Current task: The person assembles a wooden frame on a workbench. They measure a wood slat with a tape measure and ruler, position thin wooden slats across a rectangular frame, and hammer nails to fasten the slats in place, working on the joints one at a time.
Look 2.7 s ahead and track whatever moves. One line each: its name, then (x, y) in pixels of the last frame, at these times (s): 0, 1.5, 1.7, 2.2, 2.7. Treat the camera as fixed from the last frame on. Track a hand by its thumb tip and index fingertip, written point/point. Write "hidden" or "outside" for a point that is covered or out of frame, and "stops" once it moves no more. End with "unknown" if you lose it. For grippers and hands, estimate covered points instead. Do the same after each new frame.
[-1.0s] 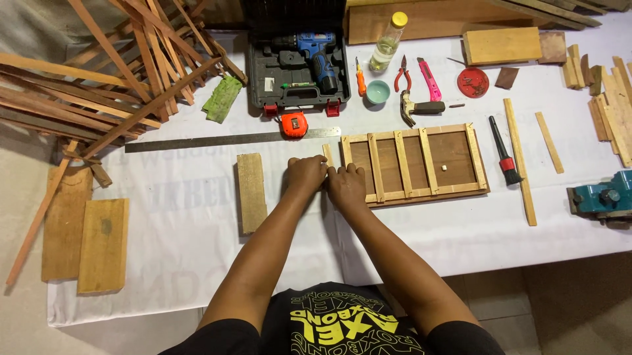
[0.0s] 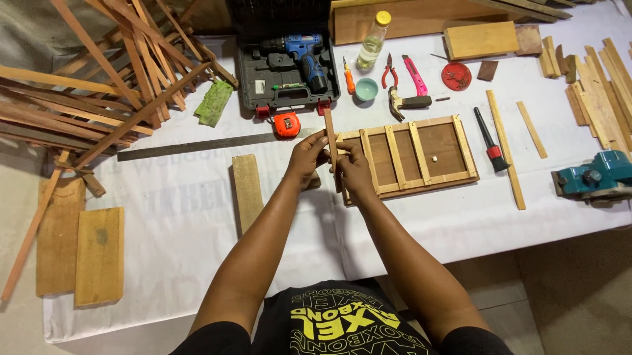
thin wooden slat: (333, 150) (445, 153) stops
left hand: (328, 138)/(331, 131) (444, 147)/(436, 134) (448, 143)/(441, 130) (442, 141)/(435, 132) (443, 141)/(435, 129)
right hand: (336, 155)/(336, 145) (449, 151)/(447, 144) (453, 149)/(452, 141) (451, 147)/(450, 137) (450, 144)/(448, 137)

